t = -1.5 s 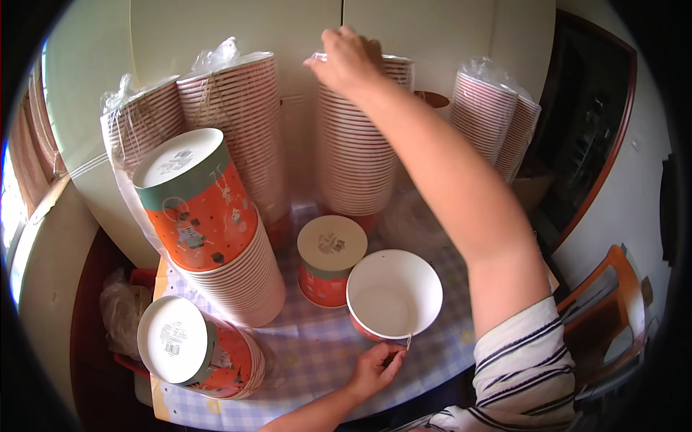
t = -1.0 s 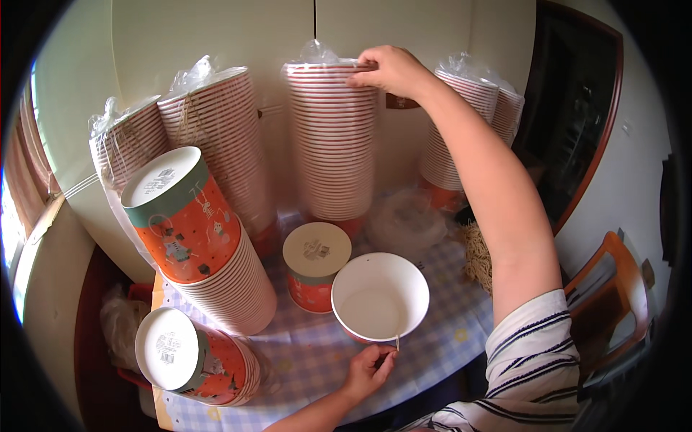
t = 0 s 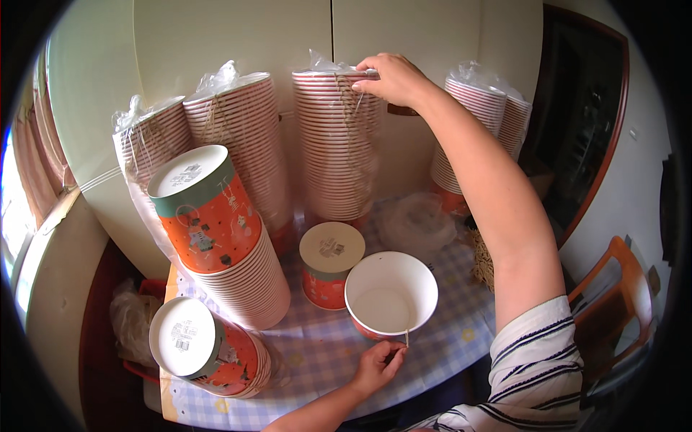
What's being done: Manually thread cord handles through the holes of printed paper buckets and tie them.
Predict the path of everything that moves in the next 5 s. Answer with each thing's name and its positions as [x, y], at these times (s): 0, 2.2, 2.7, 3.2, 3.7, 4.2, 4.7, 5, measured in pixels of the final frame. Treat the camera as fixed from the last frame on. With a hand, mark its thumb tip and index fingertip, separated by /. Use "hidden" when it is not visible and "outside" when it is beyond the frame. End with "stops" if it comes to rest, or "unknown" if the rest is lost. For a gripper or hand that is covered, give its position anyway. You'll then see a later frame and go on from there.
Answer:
orange printed paper bucket with white interior: [390, 297] [384, 293] [370, 291] [372, 292] stops
beige cord handle: [407, 338] [395, 334] [382, 332] [385, 333] [383, 336] [385, 338] [383, 339] [387, 336]
left hand: [403, 352]/[403, 346] [393, 348]/[395, 342] [386, 345]/[387, 342] [389, 345]/[392, 344] [391, 350]/[394, 350] [396, 350]/[397, 352] [383, 364]/[381, 365] [389, 370]/[387, 367]
right hand: [357, 86]/[362, 70] [432, 306]/[434, 308] [401, 325]/[402, 322] [396, 333]/[390, 334] [399, 342]/[389, 340] [396, 350]/[390, 347] [382, 343]/[380, 341] [383, 330]/[382, 332]

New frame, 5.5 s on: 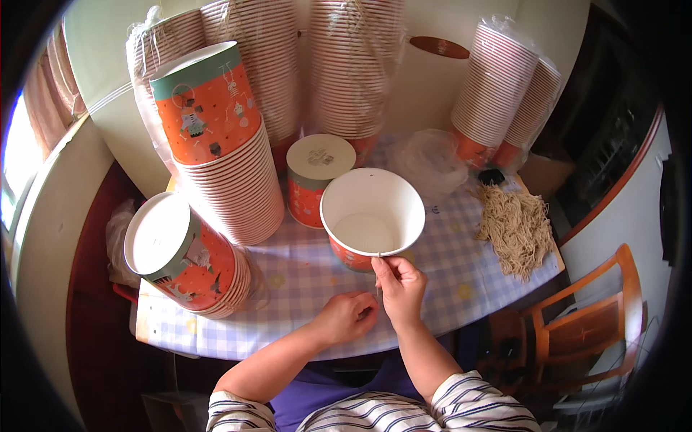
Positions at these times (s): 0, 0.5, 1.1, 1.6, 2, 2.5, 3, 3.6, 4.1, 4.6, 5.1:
orange printed paper bucket with white interior: [372, 217] [371, 215] [367, 213] [371, 212] [370, 213] [371, 213] [370, 212] [370, 213] [371, 214] [375, 220] [388, 227]
beige cord handle: [378, 270] [369, 284] [364, 292] [365, 292] [364, 288] [369, 282] [372, 281] [373, 282] [373, 278] [401, 263] [439, 254]
left hand: [374, 315]/[373, 310] [353, 272]/[359, 256] [363, 263]/[378, 247] [364, 264]/[381, 249] [362, 262]/[378, 249] [366, 262]/[377, 250] [369, 259]/[378, 250] [369, 262]/[380, 249] [365, 267]/[377, 248] [368, 284]/[370, 277] [390, 314]/[396, 318]
right hand: [376, 258]/[376, 267] [375, 271]/[367, 272] [367, 279]/[360, 278] [366, 277]/[359, 274] [362, 277]/[356, 274] [364, 275]/[357, 273] [366, 274]/[359, 273] [366, 275]/[359, 274] [370, 275]/[363, 274] [413, 270]/[401, 272] [456, 251]/[445, 256]

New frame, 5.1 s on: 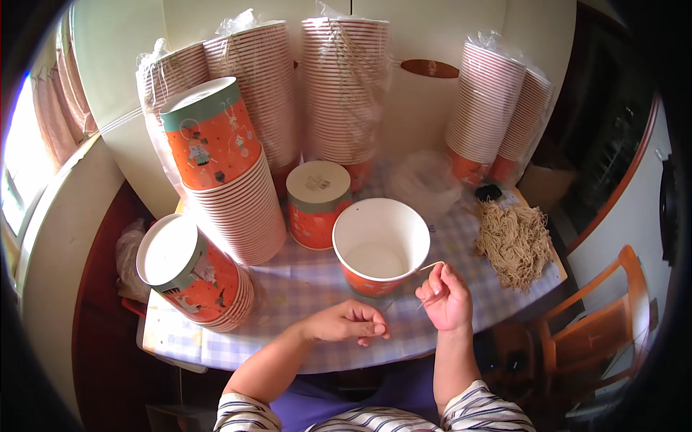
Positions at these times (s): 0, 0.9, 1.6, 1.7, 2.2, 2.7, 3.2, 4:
beige cord handle: [429, 270] [410, 302] [384, 318] [383, 318] [379, 317] [386, 313] [387, 322] [386, 320]
left hand: [383, 328]/[389, 332] [361, 304]/[367, 312] [391, 328]/[384, 338] [391, 324]/[381, 336] [377, 305]/[380, 327] [373, 319]/[376, 328] [384, 327]/[377, 337] [386, 321]/[381, 329]
right hand: [446, 266]/[435, 272] [467, 261]/[458, 267] [373, 337]/[377, 301] [373, 335]/[375, 303] [392, 314]/[395, 311] [401, 310]/[403, 308] [381, 333]/[378, 309] [391, 322]/[392, 317]

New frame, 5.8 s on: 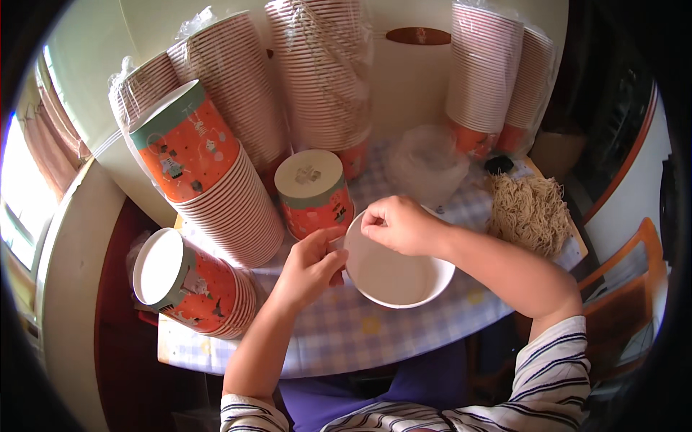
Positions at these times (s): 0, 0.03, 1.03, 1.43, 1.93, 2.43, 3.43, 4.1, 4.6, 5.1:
orange printed paper bucket with white interior: [399, 261] [399, 262] [397, 261] [397, 260] [398, 261] [399, 257] [363, 229] [369, 234] stops
beige cord handle: [356, 232] [354, 235] [349, 241] [349, 240] [348, 240] [363, 287] [358, 263] [349, 259] [341, 260] [344, 275]
left hand: [345, 248]/[348, 234] [343, 252]/[346, 241] [340, 246]/[343, 241] [342, 251]/[343, 238] [342, 248]/[342, 239] [334, 295]/[340, 299] [331, 250]/[342, 252] [343, 272]/[347, 265] [336, 270]/[341, 264] [342, 288]/[339, 280]
right hand: [368, 228]/[370, 229] [368, 234]/[370, 236] [361, 237]/[363, 242] [362, 236]/[364, 242] [355, 240]/[356, 240] [379, 323]/[379, 283] [370, 250]/[356, 236] [361, 224]/[356, 213] [362, 269]/[356, 261] [367, 285]/[372, 282]

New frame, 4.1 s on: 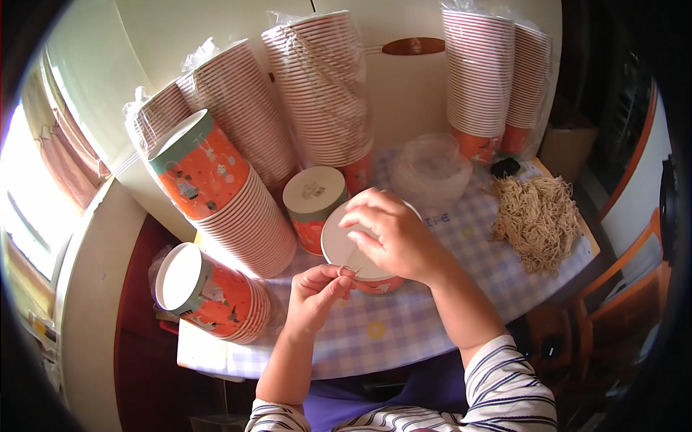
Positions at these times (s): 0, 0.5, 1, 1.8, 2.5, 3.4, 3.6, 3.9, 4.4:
beige cord handle: [349, 268] [342, 269] [345, 283] [348, 273] [353, 269] [358, 255] [347, 251] stops
left hand: [344, 280]/[348, 274] [337, 279]/[342, 273] [345, 295]/[342, 288] [344, 293]/[342, 291] [344, 294]/[340, 289] [342, 297]/[350, 277] [343, 294]/[346, 280] [351, 298]/[348, 287] [353, 293]/[352, 282]
right hand: [357, 236]/[351, 226] [361, 277]/[355, 270] [367, 292]/[370, 289] [360, 288]/[359, 280] [362, 285]/[354, 286] [364, 287]/[358, 290] [365, 287]/[358, 291] [365, 286]/[360, 288] [370, 282]/[367, 285]

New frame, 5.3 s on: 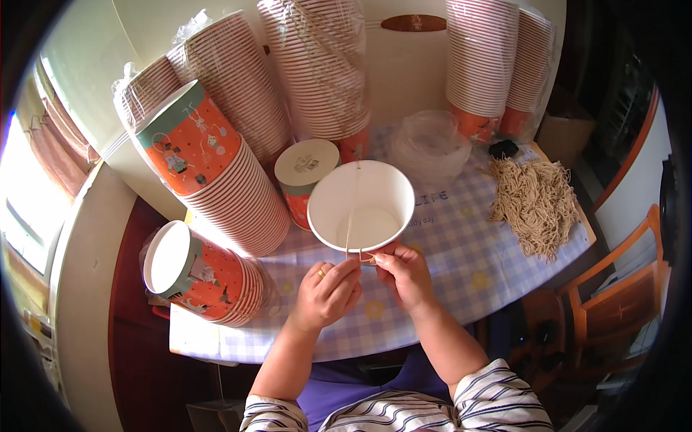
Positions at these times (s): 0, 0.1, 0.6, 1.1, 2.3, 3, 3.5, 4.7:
beige cord handle: [348, 230] [346, 229] [341, 230] [342, 230] [334, 224] stops
left hand: [351, 278]/[356, 269] [353, 278]/[358, 270] [357, 275]/[356, 264] [353, 276]/[352, 272] [345, 263]/[345, 255] [349, 269]/[347, 259] [346, 265]/[345, 260] [344, 265]/[343, 260]
right hand: [378, 253]/[371, 255] [376, 254]/[369, 257] [366, 263]/[361, 269] [362, 257]/[352, 260] stops

